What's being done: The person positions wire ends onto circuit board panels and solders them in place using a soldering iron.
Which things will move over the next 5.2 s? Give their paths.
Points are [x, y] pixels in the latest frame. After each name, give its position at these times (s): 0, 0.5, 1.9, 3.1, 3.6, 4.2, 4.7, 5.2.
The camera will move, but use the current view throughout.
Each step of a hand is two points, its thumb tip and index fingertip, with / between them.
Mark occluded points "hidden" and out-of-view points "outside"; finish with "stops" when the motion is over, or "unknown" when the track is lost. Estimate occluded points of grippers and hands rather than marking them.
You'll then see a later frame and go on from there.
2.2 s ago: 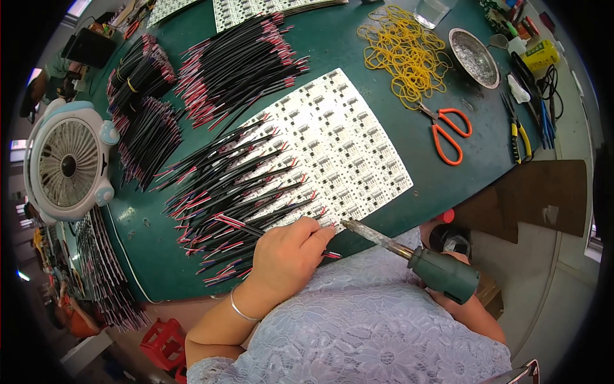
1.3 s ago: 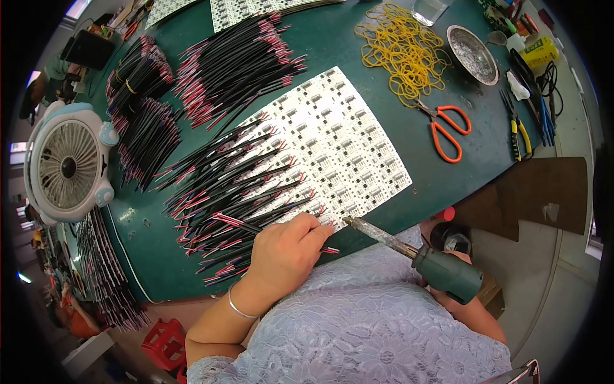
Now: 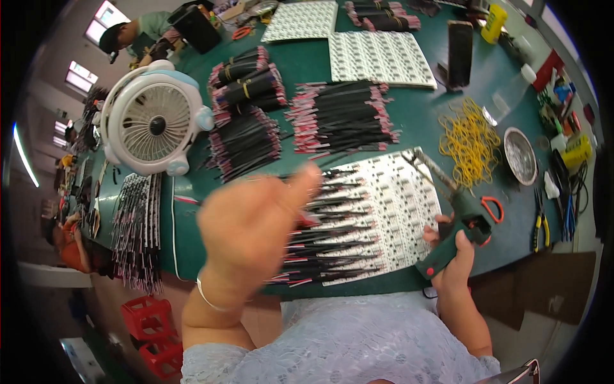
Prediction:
green soldering gun: [462, 217] [468, 215] [467, 211] [457, 205] [429, 208] [438, 212] [428, 212] [438, 216]
small bunch of black wires with red and white tips: [245, 211] [336, 81] hidden hidden hidden hidden hidden hidden
bunch of black wires with red and blue tips: hidden hidden [218, 184] [325, 180] [323, 178] stops
left hand: [297, 205]/[315, 173] [347, 89]/[349, 72] [202, 164]/[195, 154] [343, 184]/[356, 171] [341, 177]/[354, 169] stops
right hand: [462, 232]/[454, 211] [469, 234]/[458, 215] [466, 231]/[457, 212] [455, 228]/[447, 205] [425, 233]/[429, 209] [428, 239]/[428, 221] [425, 244]/[423, 222] [427, 246]/[427, 228]

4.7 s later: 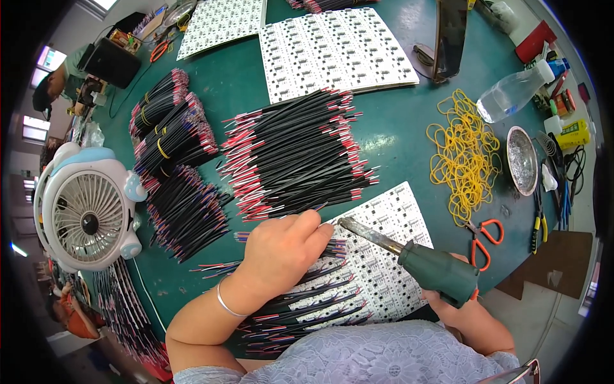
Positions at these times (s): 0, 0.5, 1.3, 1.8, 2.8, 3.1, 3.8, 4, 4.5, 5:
green soldering gun: [422, 261] [434, 262] [449, 270] [429, 280] [434, 283] [426, 282] [462, 272] [464, 268] [433, 290] [430, 297]
bunch of black wires with red and blue tips: [290, 243] [290, 243] [286, 268] [291, 267] [293, 265] [292, 265] [289, 284] [287, 295] [293, 295] [293, 293]
left hand: [313, 241]/[326, 230] [317, 244]/[328, 231] [314, 263]/[326, 251] [320, 260]/[334, 243] [318, 258]/[334, 244] [319, 261]/[336, 246] [314, 273]/[329, 255] [324, 291]/[327, 269] [331, 278]/[342, 259] [326, 273]/[341, 258]
right hand: [420, 296]/[418, 277] [422, 297]/[422, 278] [443, 299]/[441, 272] [422, 309]/[427, 281] [428, 304]/[422, 290] [425, 305]/[420, 288] [452, 304]/[446, 269] [462, 301]/[448, 263] [427, 315]/[426, 295] [426, 313]/[424, 307]

